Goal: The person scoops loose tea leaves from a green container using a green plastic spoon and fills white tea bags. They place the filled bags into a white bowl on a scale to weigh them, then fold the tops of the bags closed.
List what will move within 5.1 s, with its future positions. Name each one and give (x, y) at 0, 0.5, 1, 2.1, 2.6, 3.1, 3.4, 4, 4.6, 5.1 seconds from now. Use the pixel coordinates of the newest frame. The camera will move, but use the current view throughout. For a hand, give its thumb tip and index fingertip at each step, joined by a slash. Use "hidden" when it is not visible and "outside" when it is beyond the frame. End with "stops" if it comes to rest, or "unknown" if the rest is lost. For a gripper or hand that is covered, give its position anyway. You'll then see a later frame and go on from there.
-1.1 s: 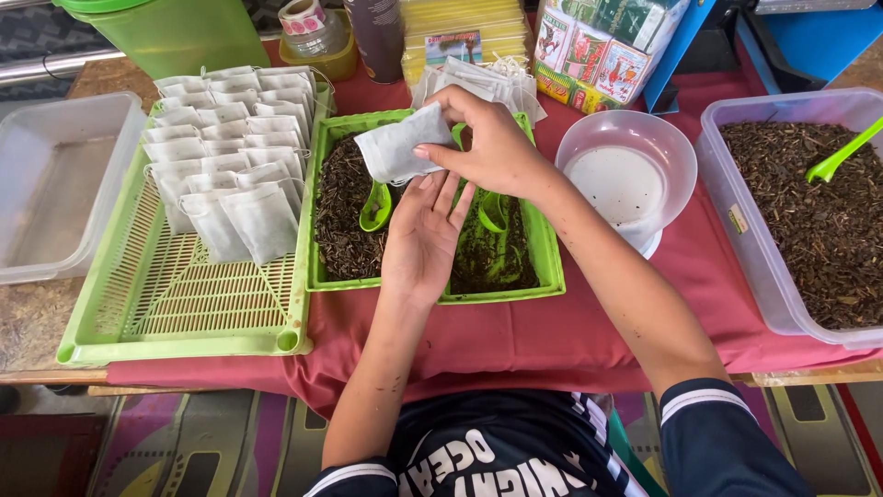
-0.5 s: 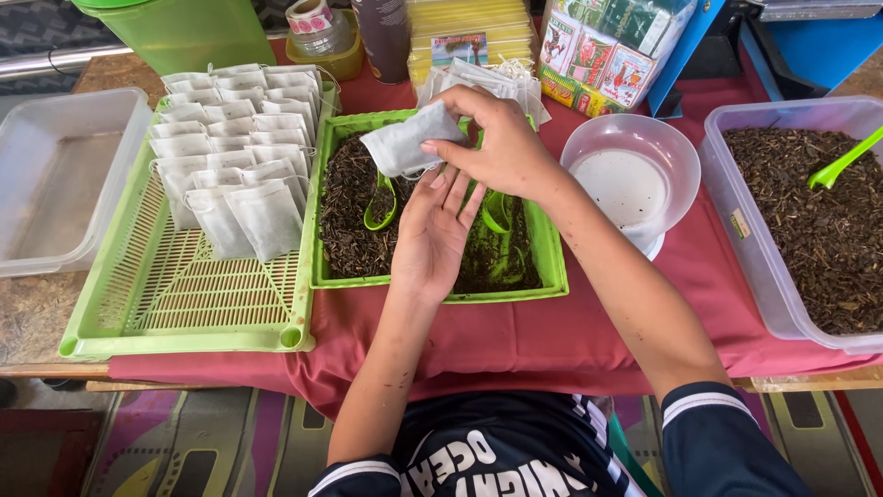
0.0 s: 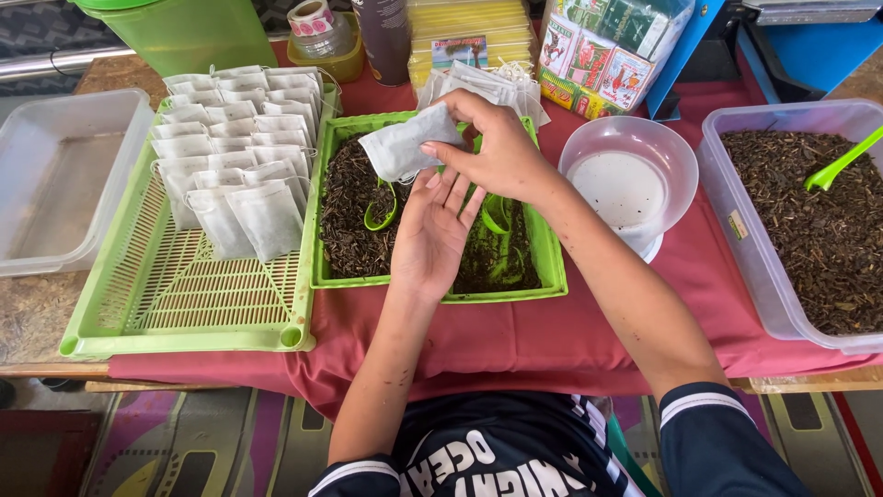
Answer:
white filled tea bag: (410, 142) (410, 142) (413, 140) (535, 113) (623, 116) (616, 146) (613, 147) (609, 147) stops
left hand: (437, 184)/(432, 171) (434, 185)/(429, 163) (433, 180)/(431, 174) (515, 146)/(502, 107) (603, 137)/(585, 140) (602, 150)/(592, 122) (590, 138)/(583, 108) (583, 143)/(578, 120) (641, 249)/(646, 218) (660, 356)/(646, 277)
right hand: (426, 146)/(435, 125) (425, 146)/(434, 129) (427, 144)/(436, 124) (523, 152)/(517, 113) (624, 134)/(634, 115) (619, 155)/(634, 134) (625, 134)/(640, 121) (632, 124)/(639, 112) (629, 129)/(638, 114) (638, 113)/(659, 86)

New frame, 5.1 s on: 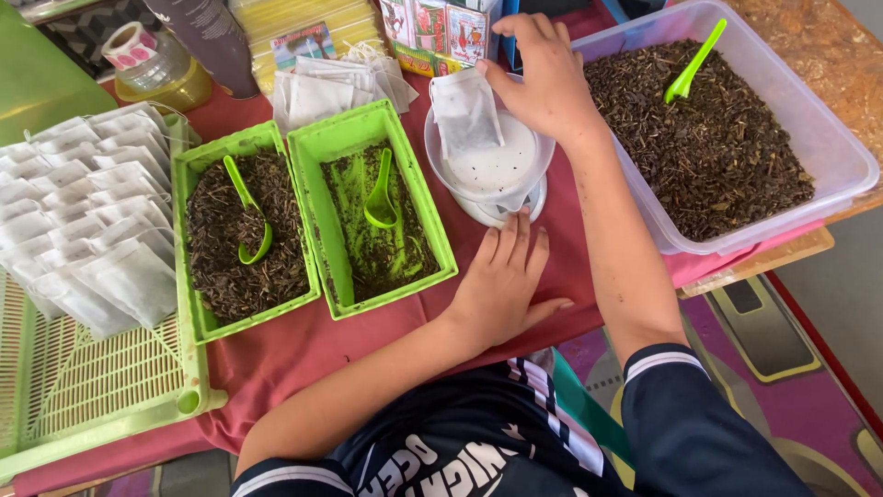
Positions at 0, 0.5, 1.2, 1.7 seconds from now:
left hand: (571, 303)/(540, 230) (557, 290)/(553, 227) (558, 291)/(563, 223) (559, 273)/(563, 217)

